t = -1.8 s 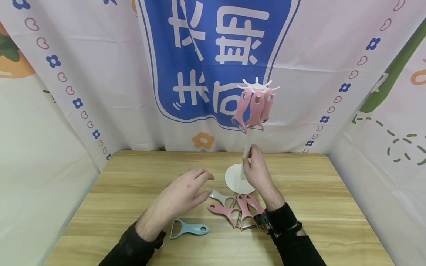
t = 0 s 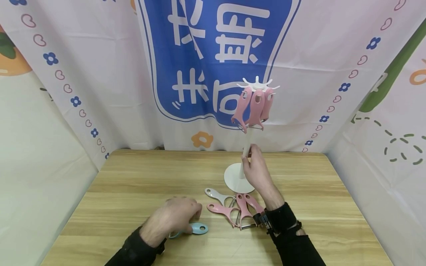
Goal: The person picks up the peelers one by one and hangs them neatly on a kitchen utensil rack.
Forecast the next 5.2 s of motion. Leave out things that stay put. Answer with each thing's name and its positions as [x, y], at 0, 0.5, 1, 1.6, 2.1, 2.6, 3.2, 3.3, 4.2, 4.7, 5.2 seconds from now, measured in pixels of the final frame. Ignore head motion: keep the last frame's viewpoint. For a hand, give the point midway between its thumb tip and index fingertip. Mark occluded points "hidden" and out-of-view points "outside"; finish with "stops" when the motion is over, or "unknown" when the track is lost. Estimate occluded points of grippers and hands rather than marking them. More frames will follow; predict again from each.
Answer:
light blue peeler: [190, 229] [190, 226] [191, 219] [192, 210] [192, 200] [194, 187] [196, 179] [196, 177] [207, 150] [212, 133] [214, 117]
left hand: [189, 225] [184, 225] [185, 218] [186, 209] [189, 201] [190, 186] [191, 179] [192, 177] [202, 149] [207, 132] [209, 118]

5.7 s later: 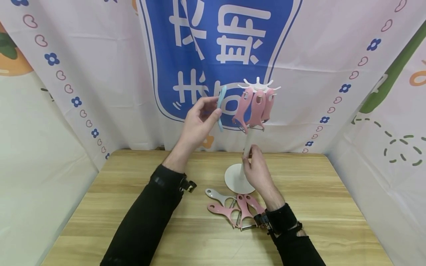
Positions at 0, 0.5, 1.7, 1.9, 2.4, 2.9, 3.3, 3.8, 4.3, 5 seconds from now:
light blue peeler: [220, 106] [225, 98] [235, 102] [235, 102] [231, 106] stops
white utensil rack: [248, 139] [248, 139] [248, 139] [248, 139] [248, 139] [248, 139] [248, 140] [245, 139] [240, 140] [240, 141]
left hand: [214, 106] [219, 98] [228, 102] [228, 102] [220, 106] [213, 118] [210, 130] [204, 141] [204, 147] [219, 155]

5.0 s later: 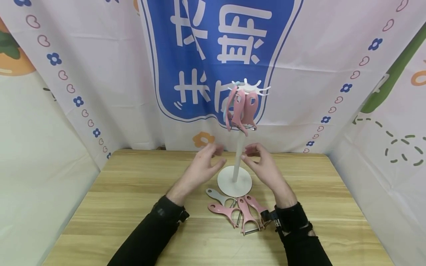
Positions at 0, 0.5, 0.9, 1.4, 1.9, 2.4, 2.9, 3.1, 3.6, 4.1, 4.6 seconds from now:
white utensil rack: [240, 140] [240, 140] [240, 141] [238, 139] [225, 133] [209, 130] [196, 132] [195, 134] stops
left hand: [220, 154] [230, 157] [236, 157] [234, 157] [220, 151] [206, 148] [195, 150] [193, 151] stops
right hand: [238, 152] [252, 147] [253, 146] [253, 146] stops

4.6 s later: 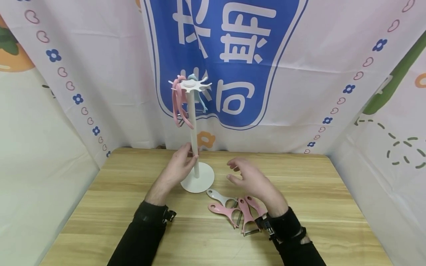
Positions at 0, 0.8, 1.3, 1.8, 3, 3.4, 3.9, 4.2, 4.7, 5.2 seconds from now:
white utensil rack: [194, 135] [194, 135] [194, 135] [194, 135] [201, 140] stops
pink peeler: [257, 206] [257, 206] [257, 206] [259, 211] [248, 179] [245, 164] [245, 149] [244, 142] [240, 130] [236, 115]
left hand: [193, 153] [193, 153] [193, 153] [193, 153] [199, 161] stops
right hand: [222, 171] [212, 188] [227, 187] [244, 198] [238, 173] [236, 159] [237, 143] [236, 136] [231, 123] [229, 108]

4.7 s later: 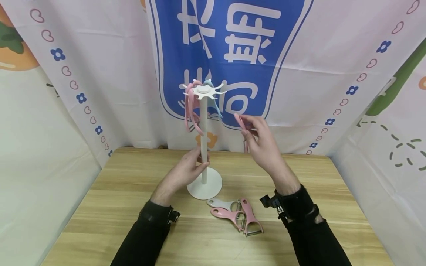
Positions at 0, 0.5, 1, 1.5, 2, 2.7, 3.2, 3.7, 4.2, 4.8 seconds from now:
pink peeler: [244, 130] [241, 116] [237, 102] [233, 95] [229, 99] [226, 103] stops
right hand: [235, 123] [232, 109] [228, 96] [223, 90] [220, 92] [217, 96] [216, 96] [218, 100] [226, 113] [230, 135]

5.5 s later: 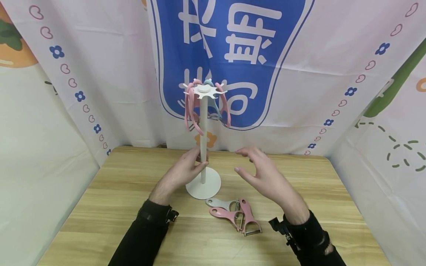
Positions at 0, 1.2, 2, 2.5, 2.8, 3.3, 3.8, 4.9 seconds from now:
pink peeler: [249, 216] [249, 216] [249, 216] [249, 216] [250, 215] [252, 212] [250, 199] [246, 173]
right hand: [230, 161] [235, 191] [239, 204] [239, 209] [239, 208] [240, 205] [240, 194] [237, 169]

